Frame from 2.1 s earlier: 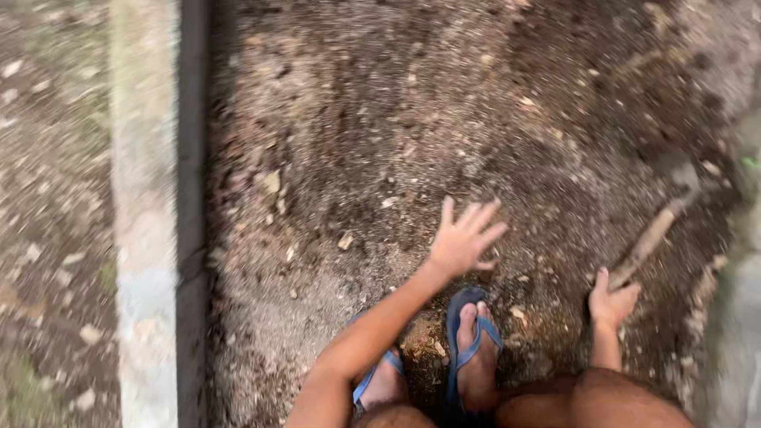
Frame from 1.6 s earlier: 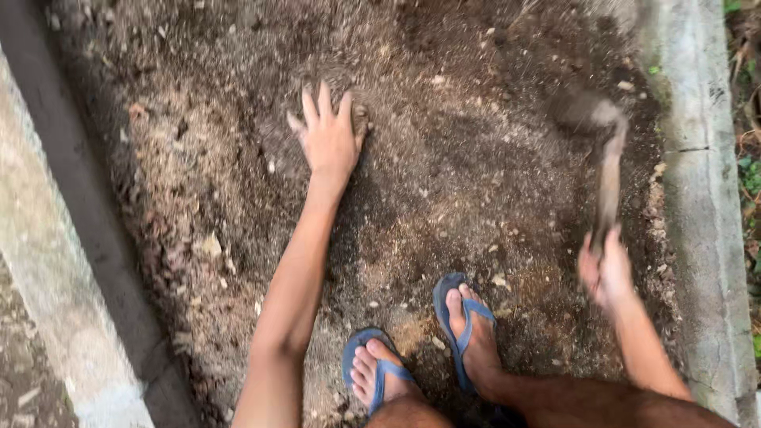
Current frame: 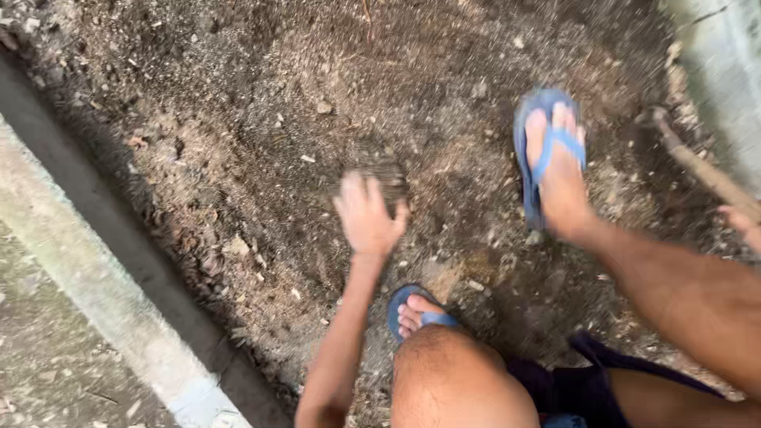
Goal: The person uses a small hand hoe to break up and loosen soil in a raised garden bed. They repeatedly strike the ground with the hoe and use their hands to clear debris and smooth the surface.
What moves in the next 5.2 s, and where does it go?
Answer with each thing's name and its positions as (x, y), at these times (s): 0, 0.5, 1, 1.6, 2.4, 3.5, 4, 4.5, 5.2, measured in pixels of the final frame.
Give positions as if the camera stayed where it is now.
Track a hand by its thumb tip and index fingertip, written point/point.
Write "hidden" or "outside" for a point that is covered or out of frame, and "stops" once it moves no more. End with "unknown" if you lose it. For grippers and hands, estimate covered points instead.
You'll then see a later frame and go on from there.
small hand hoe with wooden handle: (702, 170) hidden hidden outside outside hidden outside outside outside
left hand: (399, 203)/(369, 179) (321, 234)/(289, 213) (237, 210)/(214, 181) (178, 194)/(160, 163) outside outside outside outside outside
right hand: (564, 130)/(579, 119) (394, 81)/(416, 65) (375, 47)/(391, 29) outside outside outside outside outside outside

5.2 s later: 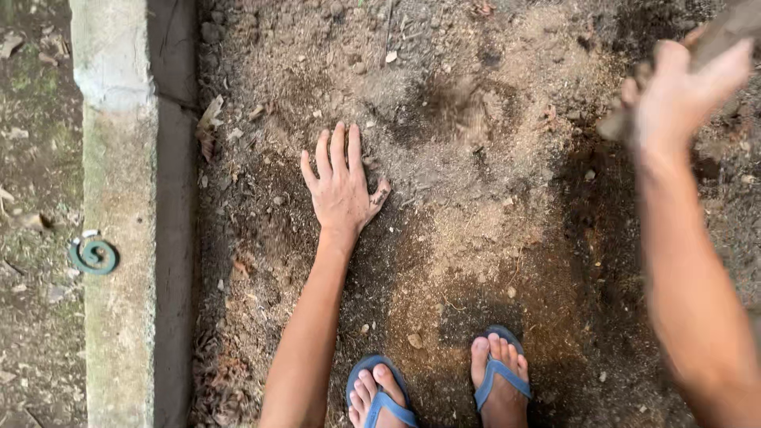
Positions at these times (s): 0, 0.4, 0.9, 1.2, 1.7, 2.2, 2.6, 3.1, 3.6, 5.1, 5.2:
small hand hoe with wooden handle: (721, 38) (545, 169) (478, 60) (512, 116) (412, 12) outside (468, 14) outside (453, 61) (473, 60) (486, 106)
left hand: (383, 169)/(349, 121) (384, 172)/(350, 128) (382, 171)/(347, 128) (380, 167)/(344, 125) (374, 168)/(343, 125) (379, 177)/(346, 134) (370, 171)/(341, 128) (371, 175)/(344, 133) (383, 185)/(349, 139) (377, 179)/(348, 138) (374, 175)/(346, 137)
right hand: (654, 56)/(681, 39) (542, 230)/(542, 223) (470, 118)/(472, 106) (536, 188)/(534, 180) (418, 70)/(415, 57) outside (458, 93)/(458, 74) outside (496, 118)/(493, 103) (486, 135)/(480, 118) (508, 169)/(503, 158)

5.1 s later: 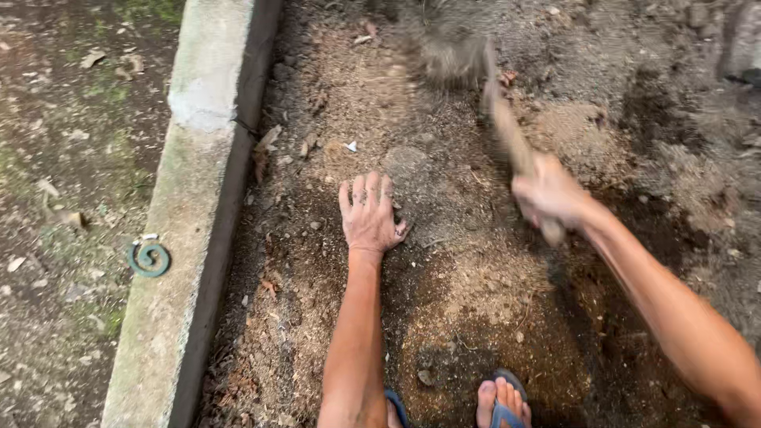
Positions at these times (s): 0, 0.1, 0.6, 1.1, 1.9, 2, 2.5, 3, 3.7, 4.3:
small hand hoe with wooden handle: (508, 128) (516, 168) (515, 66) (646, 87) (544, 160) (584, 104) (546, 141) (684, 29) (598, 199) (645, 320)
left hand: (406, 218)/(385, 179) (404, 214)/(383, 177) (401, 212)/(383, 175) (399, 215)/(382, 178) (395, 202)/(382, 176) (396, 204)/(383, 177) (401, 207)/(384, 176) (400, 203)/(384, 175) (405, 206)/(384, 176) (481, 263)/(482, 196)
right hand: (514, 192)/(509, 176) (531, 224)/(527, 214) (514, 118)/(516, 120) (618, 164)/(624, 162) (579, 225)/(571, 197) (607, 180)/(602, 157) (542, 207)/(541, 197) (629, 70)/(637, 63) (585, 267)/(594, 248) (626, 349)/(661, 340)

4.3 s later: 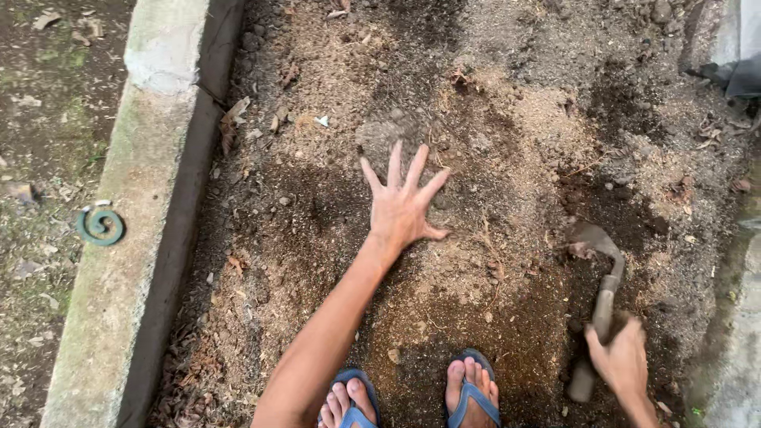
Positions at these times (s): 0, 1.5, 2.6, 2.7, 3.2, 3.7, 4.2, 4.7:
small hand hoe with wooden handle: (606, 297) (594, 300) (594, 300) (594, 300) (594, 300) (594, 300) (602, 304) outside
left hand: (449, 238)/(450, 171) (309, 132)/(305, 124) (374, 150)/(339, 117) (375, 152)/(339, 119) (464, 189)/(442, 159) (369, 221)/(339, 203) (470, 338)/(481, 278) (418, 211)/(400, 167)
right hand: (588, 324)/(620, 315) (390, 107)/(358, 100) outside (422, 32)/outside (502, 174)/(528, 154) (550, 205)/(567, 167) (575, 343)/(577, 342) (459, 372)/(468, 361)

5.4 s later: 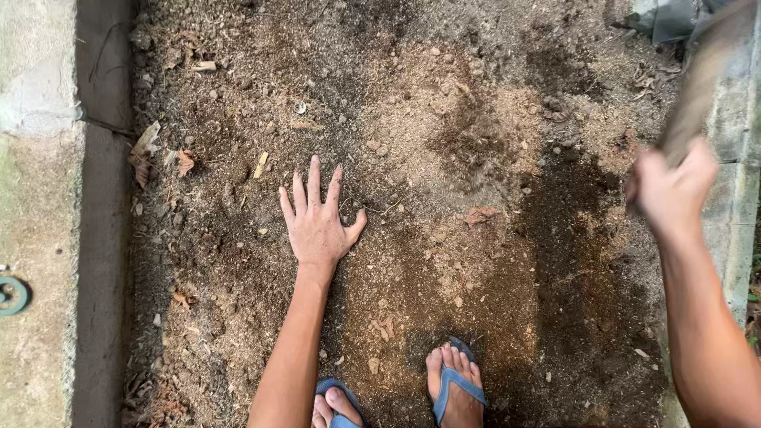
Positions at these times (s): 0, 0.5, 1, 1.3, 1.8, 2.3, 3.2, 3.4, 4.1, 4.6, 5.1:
small hand hoe with wooden handle: (696, 89) (558, 176) (569, 102) (564, 202) (587, 142) (645, 196) (677, 185) (557, 150) (634, 116) (584, 178) (581, 208)
left hand: (363, 212)/(338, 168) (362, 206)/(337, 164) (363, 208)/(340, 166) (364, 209)/(342, 167) (362, 207)/(340, 167) (363, 205)/(341, 166) (455, 225)/(466, 164) (462, 236)/(481, 183) (464, 226)/(449, 191) (451, 212)/(448, 146) (467, 209)/(452, 152)
right hand: (652, 169)/(643, 178) (549, 234)/(549, 237) (549, 137)/(555, 130) (553, 254)/(551, 245) (548, 169)/(545, 176) (607, 264)/(608, 265) (440, 366)/(445, 356) (458, 332)/(459, 324) (566, 147)/(577, 156) (580, 261)/(582, 261) (543, 243)/(544, 253)

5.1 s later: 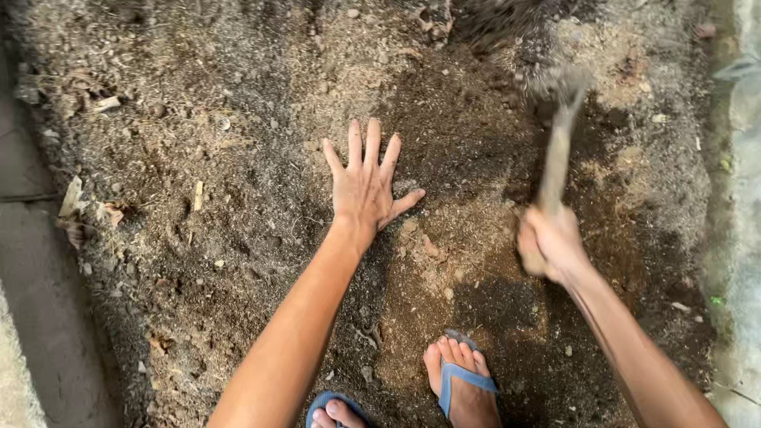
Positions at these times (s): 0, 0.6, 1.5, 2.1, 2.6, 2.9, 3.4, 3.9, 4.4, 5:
small hand hoe with wooden handle: (556, 160) (574, 75) (578, 166) (597, 89) outside (605, 116) outside (704, 110) (626, 115) (600, 221)
right hand: (522, 207)/(524, 219) (526, 130)/(524, 134) (547, 211)/(548, 219) (479, 225)/(477, 223) outside (582, 147)/(585, 142) outside (669, 177)/(677, 169) (588, 151)/(598, 154) (575, 282)/(582, 274)

